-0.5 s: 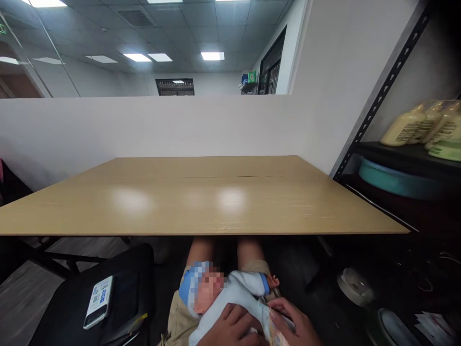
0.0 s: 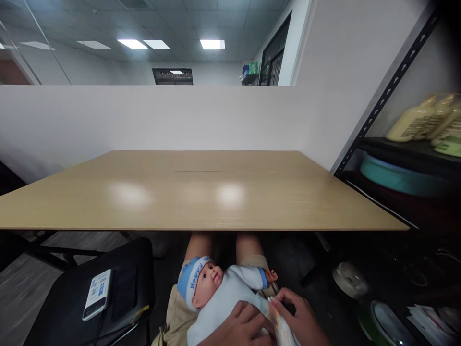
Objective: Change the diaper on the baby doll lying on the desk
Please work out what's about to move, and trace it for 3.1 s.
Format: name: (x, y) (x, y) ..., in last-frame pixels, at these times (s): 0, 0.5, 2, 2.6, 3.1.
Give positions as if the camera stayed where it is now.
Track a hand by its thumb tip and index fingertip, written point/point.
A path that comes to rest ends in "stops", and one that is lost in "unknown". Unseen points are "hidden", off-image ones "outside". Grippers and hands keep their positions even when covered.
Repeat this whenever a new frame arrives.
baby doll in white outfit and cap: (235, 304) (236, 305) (238, 318) stops
white diaper with orange waistband: (282, 328) (286, 329) (283, 338) outside outside
left hand: outside/(269, 339) outside/(275, 339) outside outside/(282, 325) outside/(278, 331)
right hand: (272, 297)/(276, 309) (276, 289)/(273, 296) unknown

